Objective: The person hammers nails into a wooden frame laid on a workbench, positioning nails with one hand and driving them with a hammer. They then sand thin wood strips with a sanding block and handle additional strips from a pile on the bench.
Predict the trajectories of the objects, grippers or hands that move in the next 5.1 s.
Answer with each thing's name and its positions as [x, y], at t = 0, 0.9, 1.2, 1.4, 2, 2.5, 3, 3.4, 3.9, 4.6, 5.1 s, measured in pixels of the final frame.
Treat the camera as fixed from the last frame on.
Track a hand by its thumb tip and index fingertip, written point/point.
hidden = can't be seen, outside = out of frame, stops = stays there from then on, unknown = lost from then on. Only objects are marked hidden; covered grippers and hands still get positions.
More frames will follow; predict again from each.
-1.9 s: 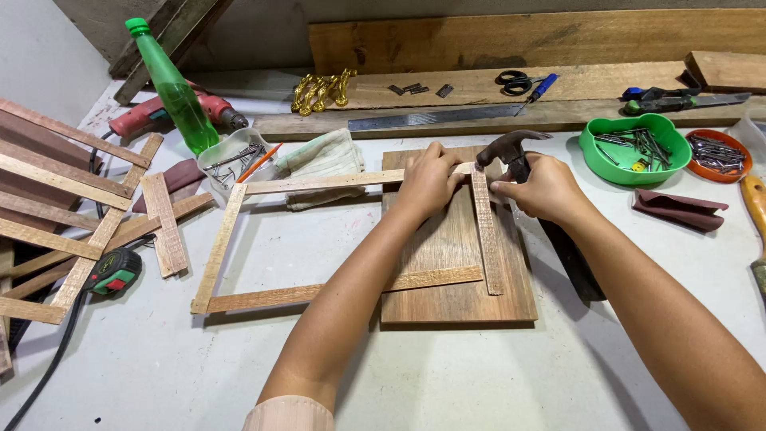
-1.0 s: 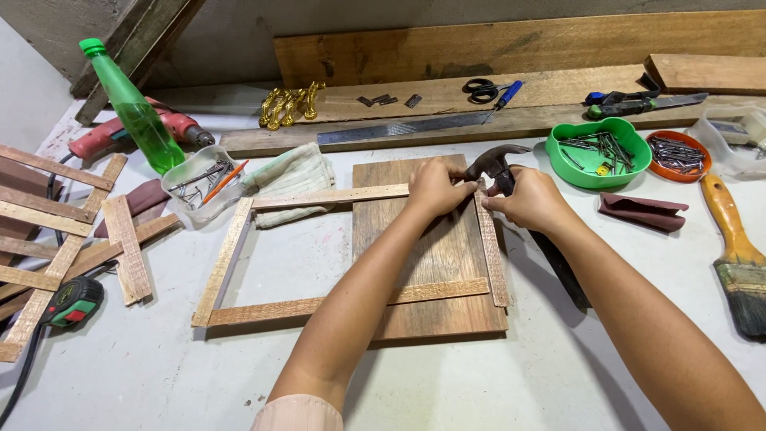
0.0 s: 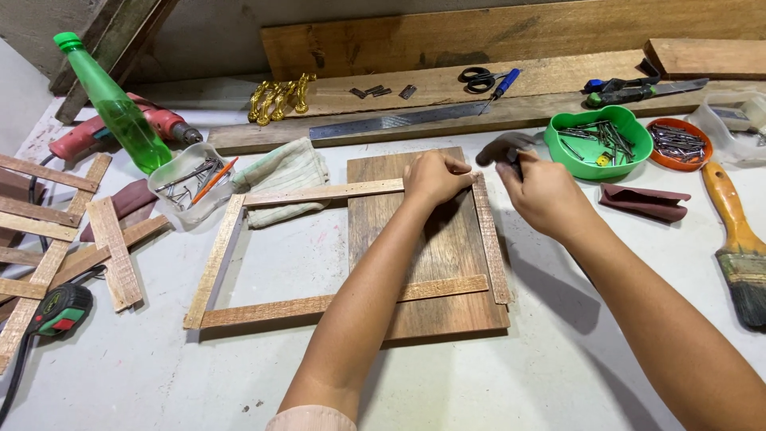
claw hammer with black handle: [527, 174] [527, 168] [529, 170] [519, 176] [520, 165] [514, 166] [535, 213] [537, 217] stops
left hand: [476, 181]/[468, 172] [476, 180]/[467, 171] [475, 179]/[466, 172] [475, 181]/[467, 173] [476, 179]/[467, 171] [476, 178]/[467, 170] [478, 179]/[467, 172] [477, 175]/[465, 177] [473, 175]/[468, 158] [471, 312]/[461, 265] [455, 295]/[458, 282]
right hand: [498, 167]/[513, 170] [505, 162]/[517, 165] [502, 165]/[514, 163] [497, 177]/[512, 174] [496, 163]/[513, 165] [493, 168]/[505, 166] [509, 160]/[504, 183] [513, 171]/[538, 184] [474, 181]/[474, 169] [484, 221]/[484, 206] [479, 199]/[477, 187]

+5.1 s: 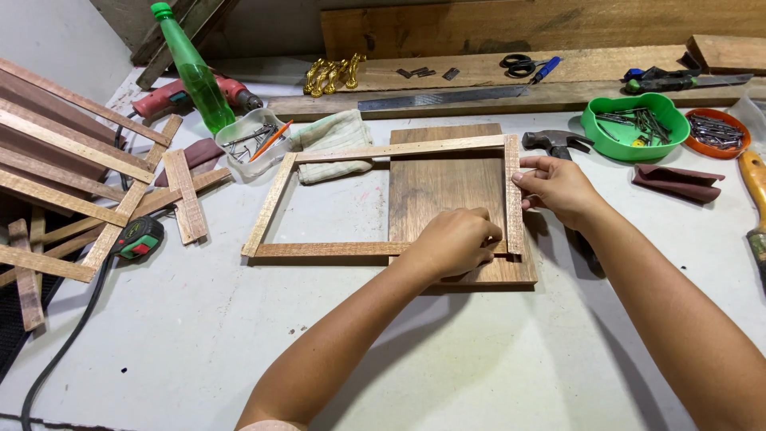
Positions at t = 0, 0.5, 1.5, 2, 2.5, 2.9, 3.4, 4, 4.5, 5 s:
rectangular wooden strip frame: [389, 199] [387, 184] [384, 187] [384, 186] [386, 183] [385, 182] [387, 180] [388, 183] [388, 181] [378, 192]
left hand: [489, 256]/[492, 246] [487, 219]/[491, 208] [496, 221]/[500, 201] [498, 226]/[506, 205] [498, 226]/[505, 208] [499, 225]/[507, 208] [500, 223]/[511, 211] [505, 219]/[512, 197] [507, 218]/[511, 210] [559, 190]/[560, 181]
right hand: [517, 175]/[516, 165] [506, 153]/[502, 144] [497, 150]/[502, 139] [498, 154]/[502, 139] [511, 201]/[513, 167] [515, 206]/[514, 175] [516, 209]/[514, 177] [521, 211]/[516, 180] [524, 209]/[517, 180] [577, 179]/[572, 156]

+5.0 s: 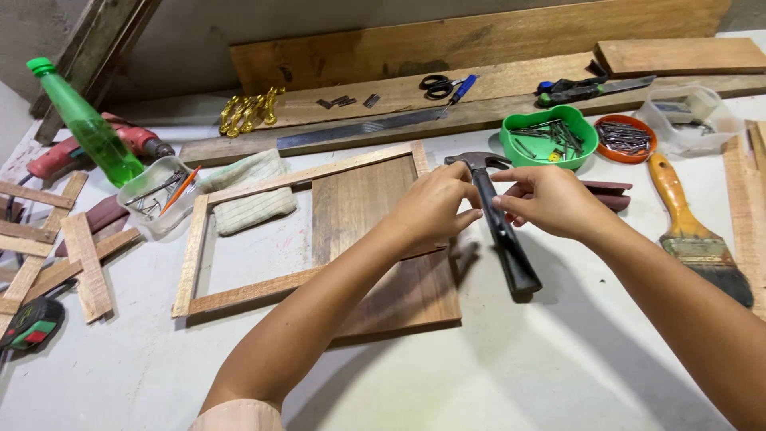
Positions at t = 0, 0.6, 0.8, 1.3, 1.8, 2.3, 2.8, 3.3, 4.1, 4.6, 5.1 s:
small metal nail: hidden hidden hidden hidden hidden hidden [646, 137] [552, 188] [462, 245] [440, 249] [454, 244]
left hand: [479, 218]/[480, 207] [628, 158]/[634, 155] [626, 151]/[631, 151] [623, 151]/[626, 147] [629, 154]/[629, 149] [634, 143]/[633, 142] [643, 141]/[637, 141] [548, 190]/[545, 188] [458, 252]/[461, 243] [434, 261]/[439, 249] [428, 270]/[440, 256]
right hand: [496, 203]/[491, 178] [665, 156]/[665, 144] [658, 151]/[655, 142] [649, 154]/[642, 147] [646, 145]/[649, 142] [654, 147]/[652, 134] [651, 148]/[648, 130] [556, 199]/[556, 185] [463, 248]/[465, 240] [444, 253]/[446, 245] [458, 248]/[459, 241]

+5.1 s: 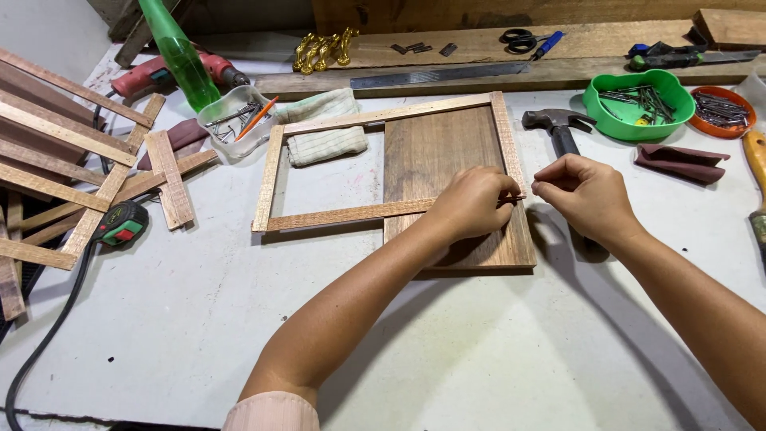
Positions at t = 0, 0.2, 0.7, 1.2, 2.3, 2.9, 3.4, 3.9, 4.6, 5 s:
small metal nail: [533, 183] [527, 183] [523, 184] [523, 185] [519, 186] [516, 189] [514, 192] [512, 196] [517, 191] [518, 192]
right hand: [537, 187]/[539, 181] [531, 187]/[533, 183] [530, 186]/[531, 181] [530, 188]/[530, 184] [525, 190]/[526, 186] [526, 192]/[524, 187] [521, 199]/[521, 190] [520, 203]/[518, 190] [533, 190]/[526, 178] [557, 174]/[573, 139]

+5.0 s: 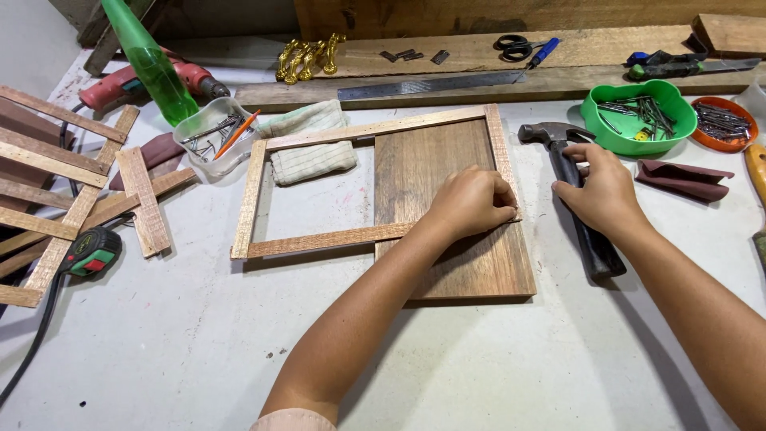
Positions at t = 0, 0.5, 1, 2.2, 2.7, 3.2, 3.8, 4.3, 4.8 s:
claw hammer with black handle: [574, 194] [595, 206] [593, 206] [590, 233] [574, 231] [603, 225] [616, 229] [591, 222] [591, 219]
right hand: [554, 187]/[570, 151] [569, 205]/[572, 170] [574, 219]/[579, 186] [544, 210]/[554, 201] [537, 210]/[541, 193] [566, 199]/[574, 183] [579, 202]/[585, 182] [559, 216]/[567, 198] [565, 215]/[572, 198]

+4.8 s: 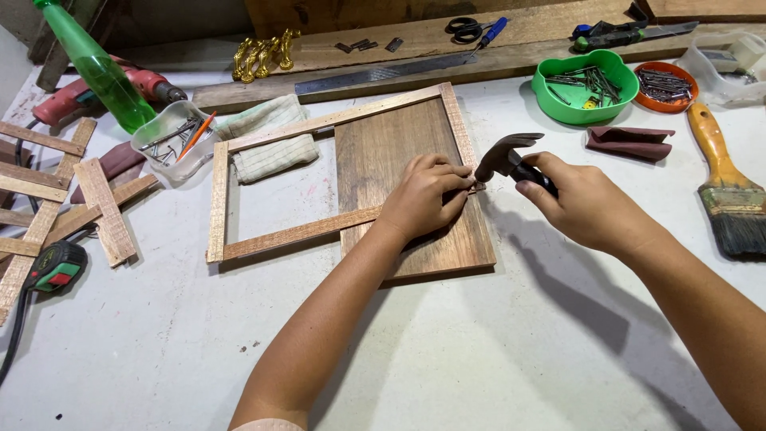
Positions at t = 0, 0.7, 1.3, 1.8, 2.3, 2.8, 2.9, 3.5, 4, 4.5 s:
claw hammer with black handle: [545, 189] [568, 165] [564, 161] [540, 184] [532, 189] [532, 187] [531, 190] [525, 191] [541, 176] [553, 158]
right hand: [521, 188]/[528, 172] [538, 155]/[545, 126] [537, 152]/[549, 119] [515, 186]/[525, 166] [516, 194]/[524, 175] [517, 193]/[525, 173] [514, 195]/[522, 177] [511, 197]/[519, 176] [524, 182]/[532, 160] [536, 160]/[547, 133]

